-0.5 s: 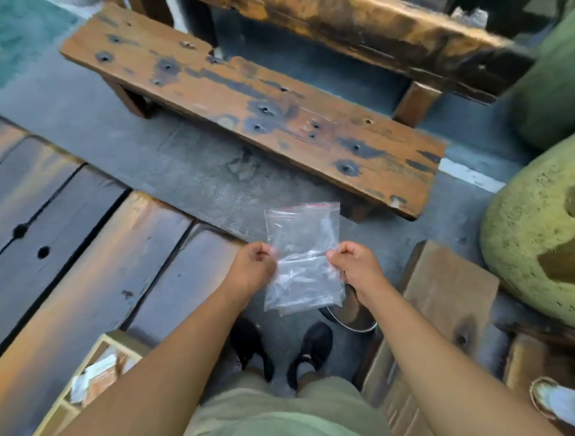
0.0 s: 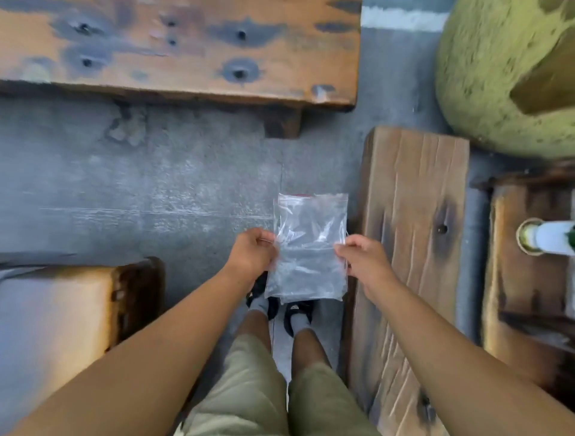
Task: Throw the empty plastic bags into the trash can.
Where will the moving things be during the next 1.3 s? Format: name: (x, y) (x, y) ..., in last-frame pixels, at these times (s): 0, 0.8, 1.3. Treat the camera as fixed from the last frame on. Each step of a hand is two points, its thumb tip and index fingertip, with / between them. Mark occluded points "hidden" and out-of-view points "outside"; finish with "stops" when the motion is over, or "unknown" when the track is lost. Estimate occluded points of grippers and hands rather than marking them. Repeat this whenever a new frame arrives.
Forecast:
left hand: (270, 252)/(273, 244) (288, 235)/(286, 233) (302, 236)/(286, 226)
right hand: (335, 248)/(339, 256) (324, 247)/(322, 248) (332, 243)/(341, 239)

